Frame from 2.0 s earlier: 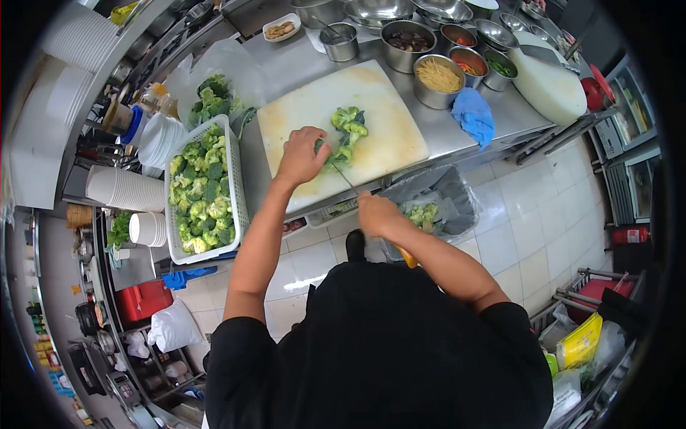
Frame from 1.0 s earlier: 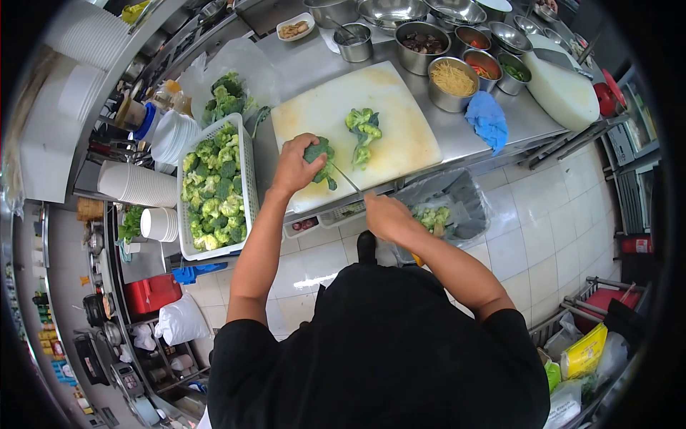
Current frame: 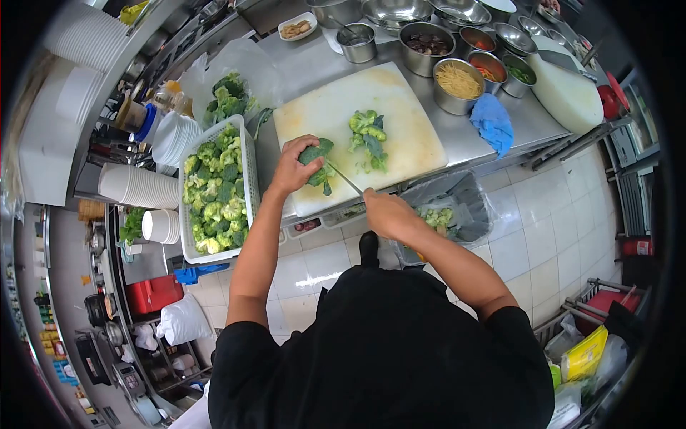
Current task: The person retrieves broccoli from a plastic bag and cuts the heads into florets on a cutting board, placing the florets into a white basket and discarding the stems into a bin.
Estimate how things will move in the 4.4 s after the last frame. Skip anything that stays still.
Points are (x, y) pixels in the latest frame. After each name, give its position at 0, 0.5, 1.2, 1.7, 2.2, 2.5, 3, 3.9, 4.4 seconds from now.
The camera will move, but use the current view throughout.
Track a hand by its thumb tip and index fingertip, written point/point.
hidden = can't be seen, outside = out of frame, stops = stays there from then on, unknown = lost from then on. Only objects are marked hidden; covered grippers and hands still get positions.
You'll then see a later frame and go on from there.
yellow-handled kitchen knife: (360, 193) (359, 186) (364, 195) (362, 184) (359, 190) (349, 178) (350, 188) (380, 210) (378, 202)
broccoli head: (316, 162) (332, 161) (322, 163) (314, 153) (311, 154) (311, 153) (312, 151) (318, 154) (324, 167)
left hand: (321, 159)/(316, 141) (336, 162)/(334, 134) (314, 176)/(319, 143) (310, 163)/(301, 138) (303, 162)/(294, 147) (302, 165)/(295, 147) (290, 171)/(278, 154) (307, 165)/(314, 135) (327, 177)/(315, 155)
right hand: (376, 208)/(376, 201) (365, 200)/(367, 192) (381, 210)/(379, 203) (369, 191)/(371, 192) (367, 193)/(376, 199) (367, 186)/(365, 181) (363, 198)/(363, 190) (385, 213)/(391, 217) (382, 204)/(390, 206)

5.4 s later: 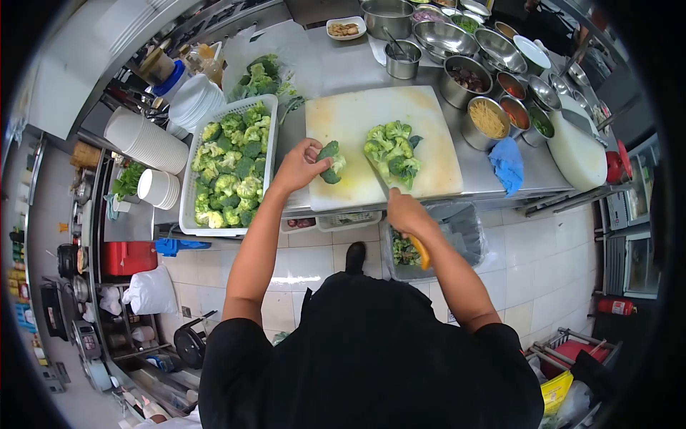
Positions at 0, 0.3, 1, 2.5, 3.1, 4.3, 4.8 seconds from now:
yellow-handled kitchen knife: (388, 193) (381, 204) (373, 195) (371, 218) (360, 205) (369, 207) (360, 194)
broccoli head: (331, 162) (343, 166) (348, 167) (327, 175) (336, 176) stops
left hand: (331, 160)/(320, 150) (349, 170)/(344, 151) (351, 172)/(355, 151) (334, 186)/(319, 174) (341, 186)/(340, 164) (333, 184)/(338, 154) (331, 183)/(342, 156)
right hand: (395, 207)/(395, 202) (395, 222)/(394, 213) (383, 211)/(382, 206) (386, 234)/(385, 228) (369, 221)/(368, 214) (385, 226)/(383, 219) (366, 204)/(367, 196)

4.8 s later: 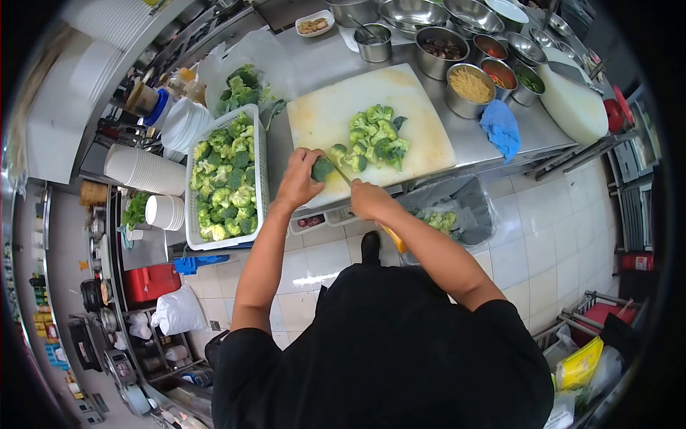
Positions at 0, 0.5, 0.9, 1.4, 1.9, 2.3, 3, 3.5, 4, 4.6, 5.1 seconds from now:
yellow-handled kitchen knife: (352, 184) (364, 201) (361, 206) (351, 197) (356, 192) (361, 204) (344, 198) (349, 187) (364, 209) (353, 197) (350, 196)
broccoli head: (323, 168) (310, 173) (311, 172) (315, 171) (308, 169) (316, 174) (316, 172) (317, 173) (321, 177) (321, 175) (307, 176)
left hand: (319, 179)/(324, 151) (309, 186)/(302, 170) (312, 180)/(302, 169) (316, 180)/(317, 160) (310, 182)/(302, 162) (317, 180)/(308, 163) (318, 176)/(315, 157) (317, 180)/(308, 164) (319, 181)/(312, 166) (318, 183)/(315, 169) (304, 178)/(305, 171)
right hand: (358, 194)/(359, 185) (377, 209)/(379, 206) (379, 218)/(377, 213) (366, 210)/(365, 205) (360, 196)/(364, 200) (376, 214)/(375, 209) (357, 214)/(358, 210) (359, 197)/(360, 190) (373, 215)/(380, 213) (364, 205)/(366, 201) (354, 197)/(363, 198)

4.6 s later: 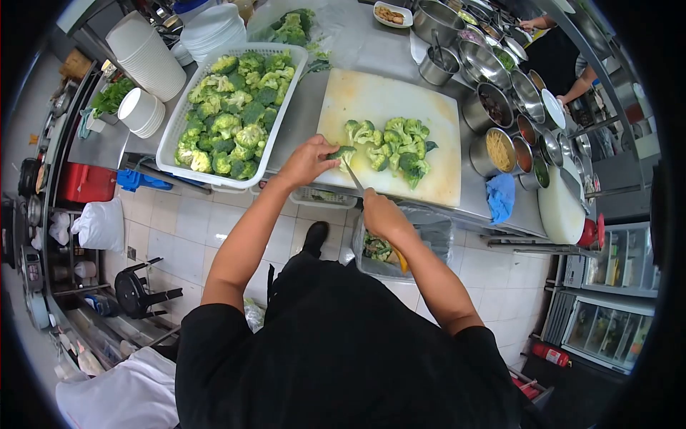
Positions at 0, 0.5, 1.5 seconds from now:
yellow-handled kitchen knife: (362, 192) (361, 189) (375, 204)
left hand: (336, 161)/(338, 146) (329, 151)/(332, 144) (346, 175)/(346, 152)
right hand: (371, 204)/(371, 201) (367, 193)/(371, 198) (382, 213)/(381, 214)

